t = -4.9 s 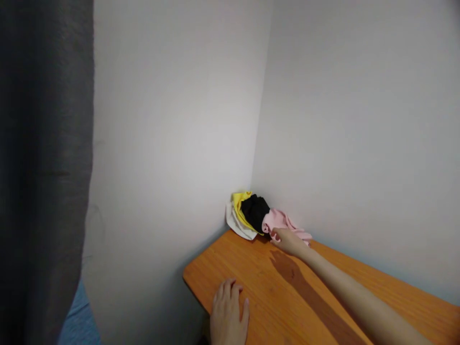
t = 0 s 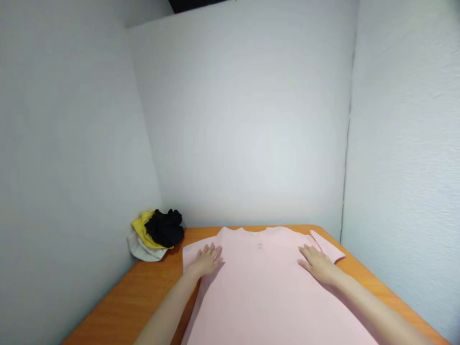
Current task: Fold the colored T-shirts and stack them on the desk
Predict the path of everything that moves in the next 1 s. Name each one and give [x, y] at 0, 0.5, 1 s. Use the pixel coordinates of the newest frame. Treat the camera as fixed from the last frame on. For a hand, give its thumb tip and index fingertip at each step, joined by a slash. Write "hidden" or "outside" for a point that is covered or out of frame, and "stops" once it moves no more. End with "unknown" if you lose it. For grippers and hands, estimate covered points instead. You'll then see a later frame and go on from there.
pink T-shirt: [267, 292] [272, 294] [274, 304]
right hand: [301, 260]/[300, 249] [307, 252]/[314, 245] [348, 251]/[365, 256]

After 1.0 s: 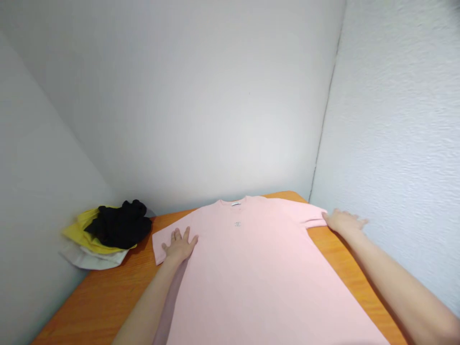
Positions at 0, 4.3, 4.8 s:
pink T-shirt: [255, 278] hidden [209, 308]

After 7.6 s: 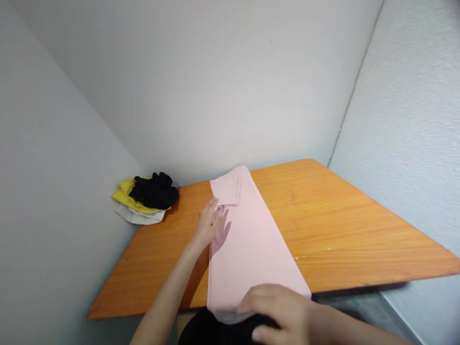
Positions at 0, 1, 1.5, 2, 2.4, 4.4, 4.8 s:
pink T-shirt: [248, 244] [246, 244] [246, 244] [247, 237] [319, 225] [381, 220] [381, 220]
black T-shirt with logo: [155, 190] [155, 190] [155, 190] [155, 190] [155, 190] [155, 190] [253, 252]

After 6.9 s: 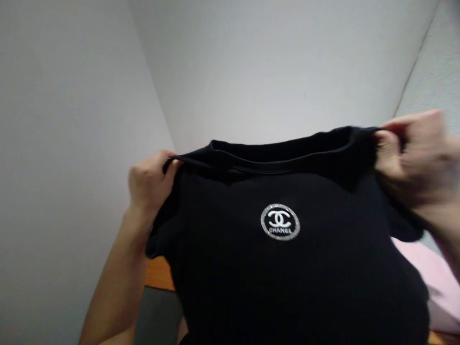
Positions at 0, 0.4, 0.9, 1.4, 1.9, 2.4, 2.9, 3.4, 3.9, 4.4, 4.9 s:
black T-shirt with logo: [291, 249] [262, 239] [264, 249] [258, 242] [261, 241] [236, 229] [237, 240] [243, 241] [239, 241] [245, 240] [240, 233]
left hand: [178, 158]/[175, 156] [228, 188]/[227, 184] [267, 214]/[263, 203] [357, 302]/[349, 308] [382, 318]/[365, 302] [207, 236]/[202, 235] [191, 270]/[194, 269] [201, 202]/[199, 205] [212, 192]/[209, 192] [239, 202]/[239, 196] [205, 235]/[219, 225]
right hand: [351, 138]/[355, 130] [291, 181]/[291, 177] [296, 189]/[297, 185] [312, 188]/[315, 189] unknown

